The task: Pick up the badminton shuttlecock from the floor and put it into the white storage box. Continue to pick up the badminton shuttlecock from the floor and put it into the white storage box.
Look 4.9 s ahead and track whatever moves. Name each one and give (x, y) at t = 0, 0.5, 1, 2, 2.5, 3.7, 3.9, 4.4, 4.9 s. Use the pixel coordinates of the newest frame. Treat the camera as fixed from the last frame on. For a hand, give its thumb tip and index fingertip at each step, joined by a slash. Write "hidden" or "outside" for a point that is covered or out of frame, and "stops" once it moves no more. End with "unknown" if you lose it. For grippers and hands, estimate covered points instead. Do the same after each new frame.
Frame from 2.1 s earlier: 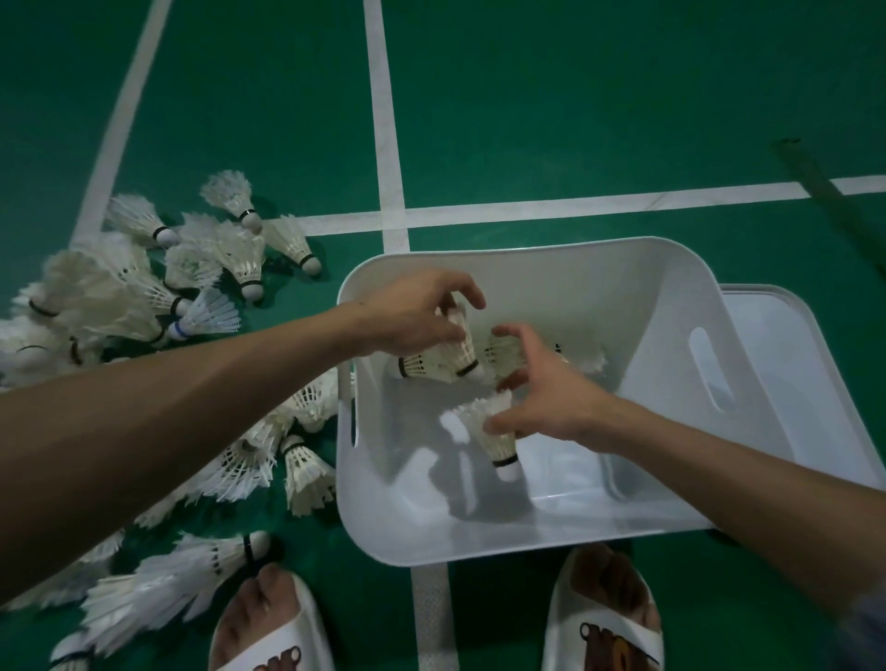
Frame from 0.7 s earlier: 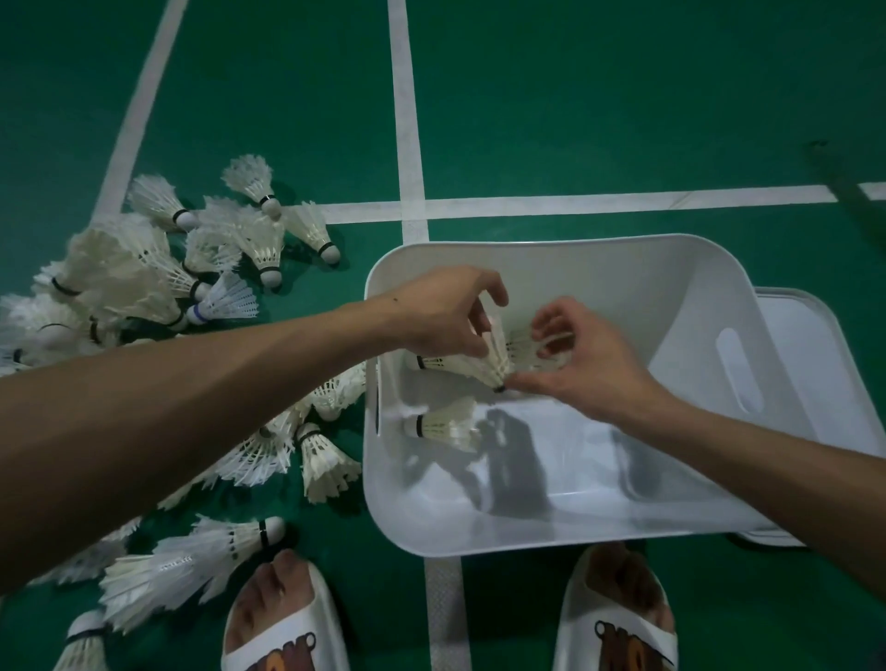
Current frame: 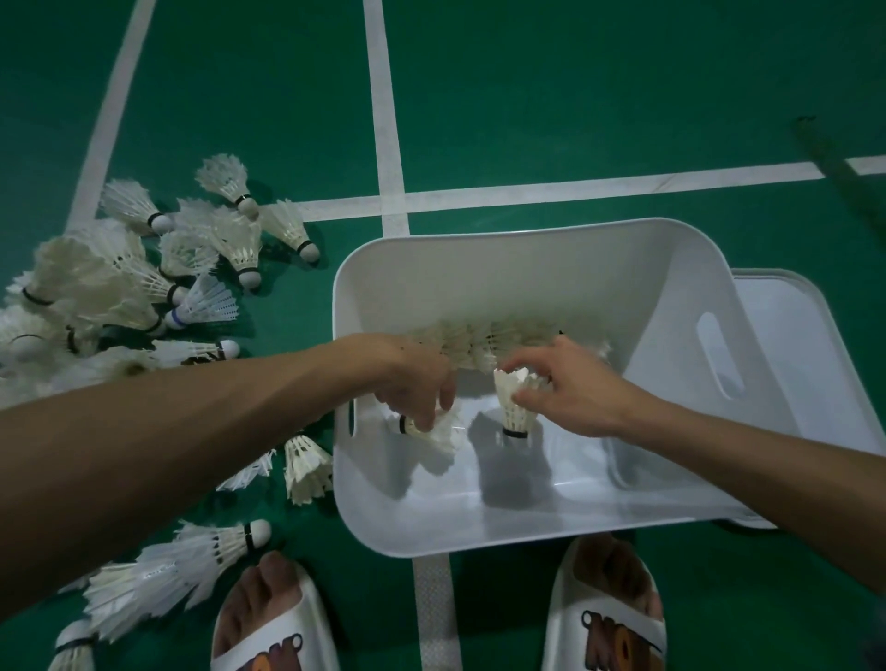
white feather shuttlecock: (516, 401) (478, 414) (458, 414) (452, 422) stops
white feather shuttlecock: hidden hidden hidden hidden hidden (252, 314) (230, 276) (216, 275) (196, 260)
bright white feather shuttlecock: hidden hidden hidden hidden (261, 406) (263, 291) (246, 251) (220, 248) (229, 187)
white feather shuttlecock: hidden hidden hidden hidden hidden (160, 356) (149, 343) (181, 353) (188, 293)
black feather shuttlecock: (215, 354) (215, 354) (215, 354) (215, 354) (215, 354) (152, 316) (149, 298) (193, 305) (218, 340)
left hand: (432, 422)/(451, 402) (419, 419)/(428, 404) (418, 409)/(405, 419) (445, 376)/(455, 363) (202, 381)/(199, 336) (148, 338)/(151, 280) (137, 327)/(146, 263) (189, 334)/(191, 231) (180, 272)/(199, 181)
right hand: (511, 387)/(492, 359) (473, 403)/(487, 379) (476, 436)/(466, 394) (468, 393)/(488, 373) (198, 345)/(209, 294) (254, 319)/(238, 259) (228, 285)/(223, 210) (219, 259)/(222, 197) (242, 254)/(234, 154)

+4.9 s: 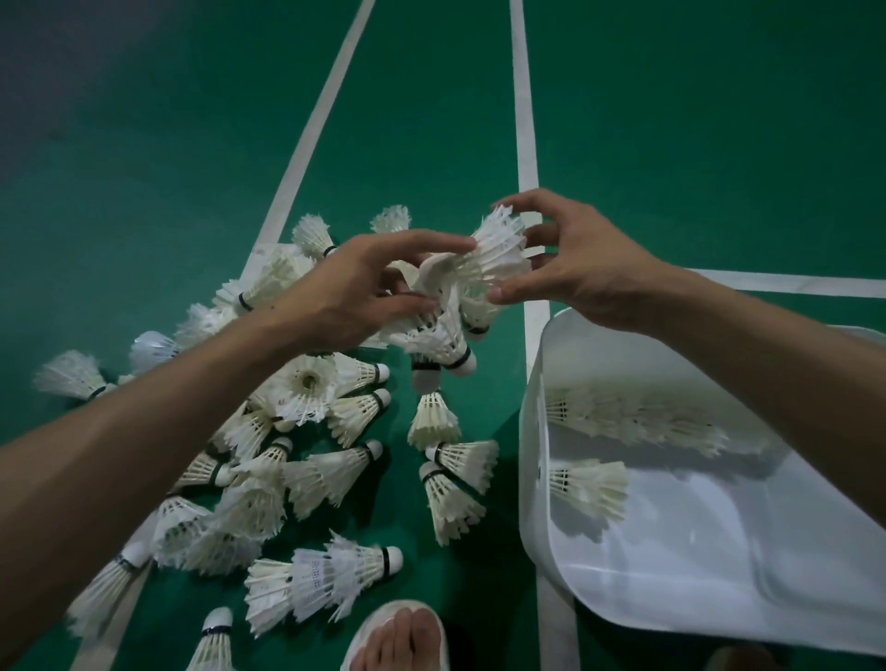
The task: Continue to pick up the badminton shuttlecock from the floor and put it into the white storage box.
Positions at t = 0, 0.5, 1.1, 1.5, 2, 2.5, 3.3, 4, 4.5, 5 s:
white feather shuttlecock: (478, 307) (634, 276) (837, 327) (774, 429) (666, 490) (633, 491) (648, 489) (648, 489) hidden hidden
bright white feather shuttlecock: (494, 249) (657, 222) (774, 270) (693, 373) (669, 384) (668, 386) (710, 411) (728, 470) (641, 490) (636, 495)
white feather shuttlecock: (438, 329) (586, 295) (730, 318) (659, 404) (630, 405) (627, 404) (664, 426) (633, 421) (635, 423) (642, 424)
black feather shuttlecock: (425, 371) (530, 338) (640, 362) (601, 429) (586, 432) (584, 435) (621, 456) (590, 454) (595, 453) (601, 457)
left hand: (432, 311)/(477, 242) (562, 278)/(653, 199) (670, 291)/(772, 240) (641, 374)/(694, 345) (622, 370)/(668, 348) (618, 370)/(666, 349) (653, 393)/(709, 372) (628, 389)/(639, 379) (624, 387)/(629, 389) (636, 398)/(640, 385)
right hand: (492, 305)/(488, 220) (621, 320)/(637, 163) (795, 347)/(791, 286) (754, 461)/(756, 407) (668, 516)/(643, 462) (635, 529)/(624, 458) (736, 452)/(714, 374) (746, 499)/(736, 448) (659, 525)/(654, 465) (644, 521)/(639, 444)

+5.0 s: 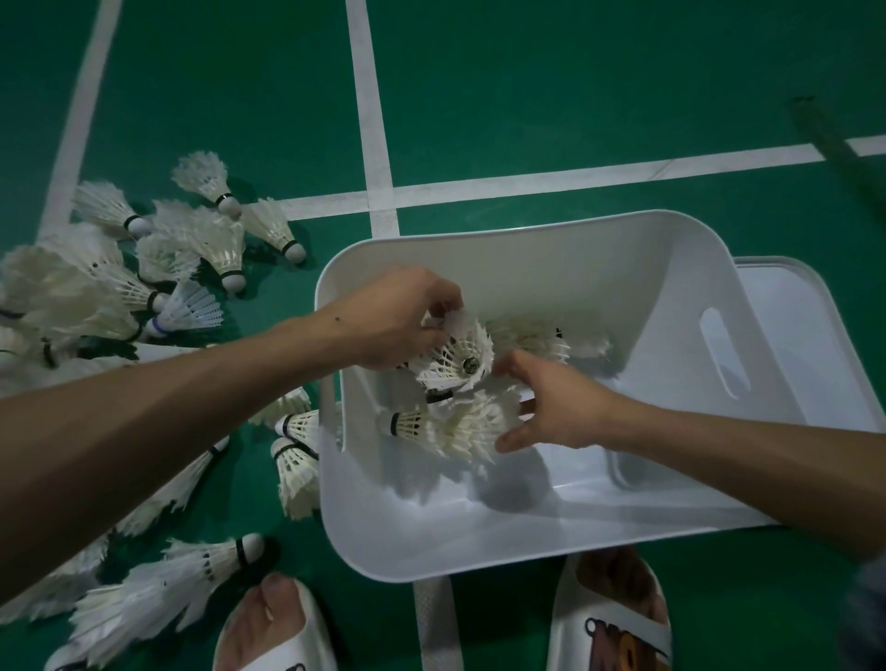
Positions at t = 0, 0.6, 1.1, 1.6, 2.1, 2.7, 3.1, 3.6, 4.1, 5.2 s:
white feather shuttlecock: (458, 357) (488, 377) (572, 351) (555, 395) (542, 405) (520, 424) (537, 429) (537, 429) (527, 401) (523, 398)
black feather shuttlecock: (439, 396) (458, 404) (466, 371) (460, 376) (458, 376) (476, 364) (535, 393) (600, 379) (566, 394) (555, 397)
left hand: (452, 329)/(460, 314) (484, 344)/(486, 334) (481, 342)/(493, 321) (462, 355)/(496, 342) (458, 359)/(489, 345) (470, 360)/(505, 334) (535, 386)/(574, 369) (484, 462)/(567, 404) (458, 405)/(541, 402) (459, 406)/(534, 378)
right hand: (488, 449)/(487, 372) (482, 422)/(472, 292) (553, 378)/(530, 307) (545, 405)/(549, 357) (549, 412)/(542, 379) (527, 437)/(529, 392) (557, 412)/(529, 319) (597, 376)/(568, 333) (552, 412)/(563, 374) (559, 424)/(547, 390)

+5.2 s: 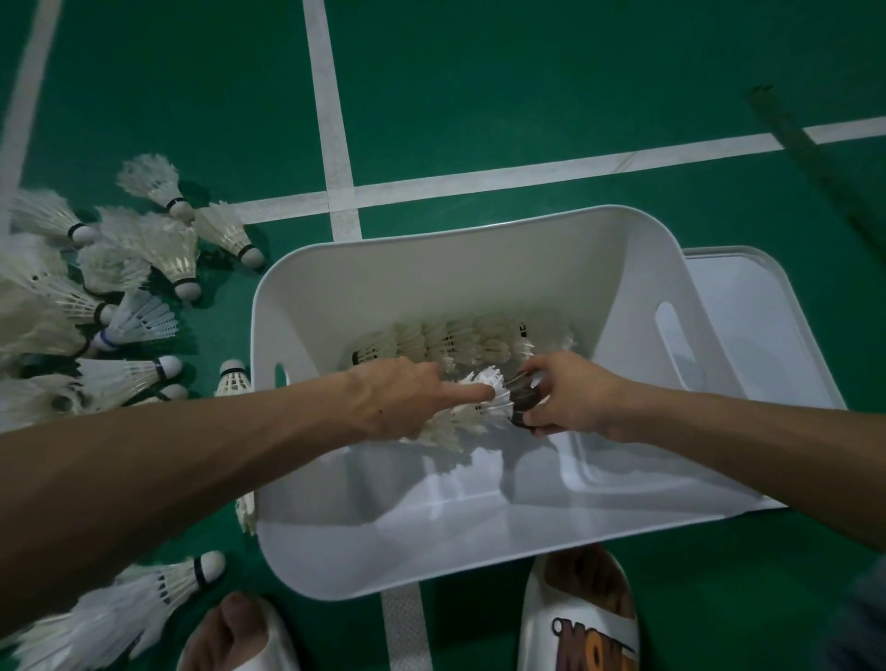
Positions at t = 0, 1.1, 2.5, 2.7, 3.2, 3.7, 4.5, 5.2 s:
white feather shuttlecock: hidden hidden (218, 412) (218, 412) (213, 412) (98, 301) (533, 295) (571, 357)
white feather shuttlecock: hidden hidden (139, 480) (139, 480) (136, 478) (84, 391) (407, 436) (436, 486)
white feather shuttlecock: hidden hidden hidden hidden (134, 423) (23, 351) (427, 370) (425, 445)
left hand: (423, 409)/(498, 378) (424, 416)/(487, 366) (172, 501)/(181, 389) (149, 489)/(167, 385) (150, 480)/(165, 444) (82, 399)/(78, 351) (405, 446)/(486, 352) (424, 430)/(538, 384)
right hand: (525, 423)/(513, 388) (525, 416)/(505, 373) (161, 431)/(166, 365) (176, 427)/(186, 369) (185, 422)/(214, 388) (82, 329)/(83, 267) (545, 333)/(526, 264) (602, 372)/(574, 332)

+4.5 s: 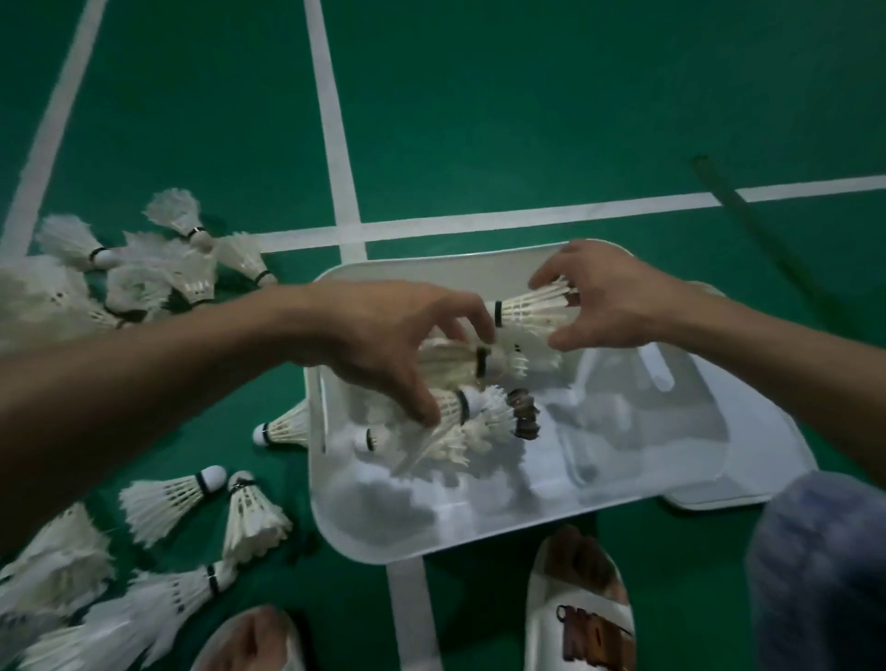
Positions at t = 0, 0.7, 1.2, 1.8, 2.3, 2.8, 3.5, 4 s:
white feather shuttlecock: (534, 310) (564, 367) (567, 388) (547, 404) (547, 409) (537, 397) stops
white feather shuttlecock: (440, 419) (452, 479) (452, 479) (452, 479) (452, 479) (452, 479) (446, 483) (527, 468)
white feather shuttlecock: (457, 362) (439, 445) (429, 433) (423, 424) (406, 430) stops
left hand: (441, 425)/(504, 349) (440, 429)/(536, 392) (442, 421)/(534, 394) (424, 409)/(516, 381) (413, 419)/(497, 403) (410, 414)/(494, 392) (395, 418)/(483, 386) (402, 404)/(503, 369)
right hand: (546, 341)/(527, 285) (591, 378)/(565, 346) (595, 393)/(574, 372) (546, 427)/(528, 367) (559, 415)/(548, 390) (542, 401)/(547, 381) (460, 491)/(422, 442) (550, 454)/(501, 433)

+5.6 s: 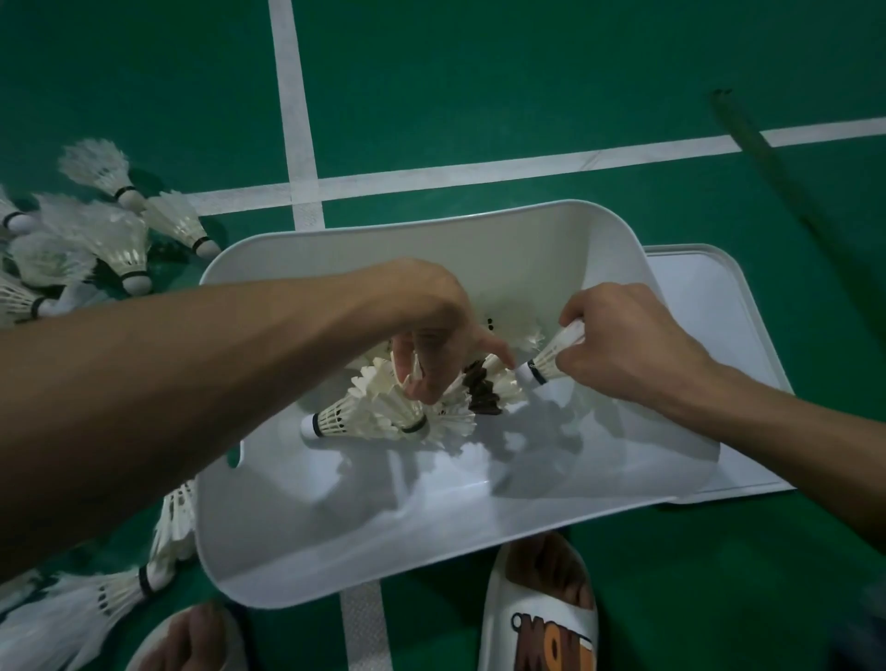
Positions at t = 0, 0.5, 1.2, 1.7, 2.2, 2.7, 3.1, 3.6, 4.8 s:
white feather shuttlecock: (551, 357) (547, 356) (527, 391) (522, 383) (531, 379) hidden hidden hidden (337, 519)
white feather shuttlecock: (395, 405) (396, 428) (398, 467) (376, 451) (415, 438) (442, 368) (438, 359) (407, 399) (334, 505)
right hand: (569, 345)/(563, 321) (573, 350)/(566, 328) (557, 384)/(527, 365) (550, 391)/(516, 369) (545, 383)/(531, 349) (458, 387)/(460, 350) (439, 370)/(455, 325) (402, 434)/(400, 366) outside

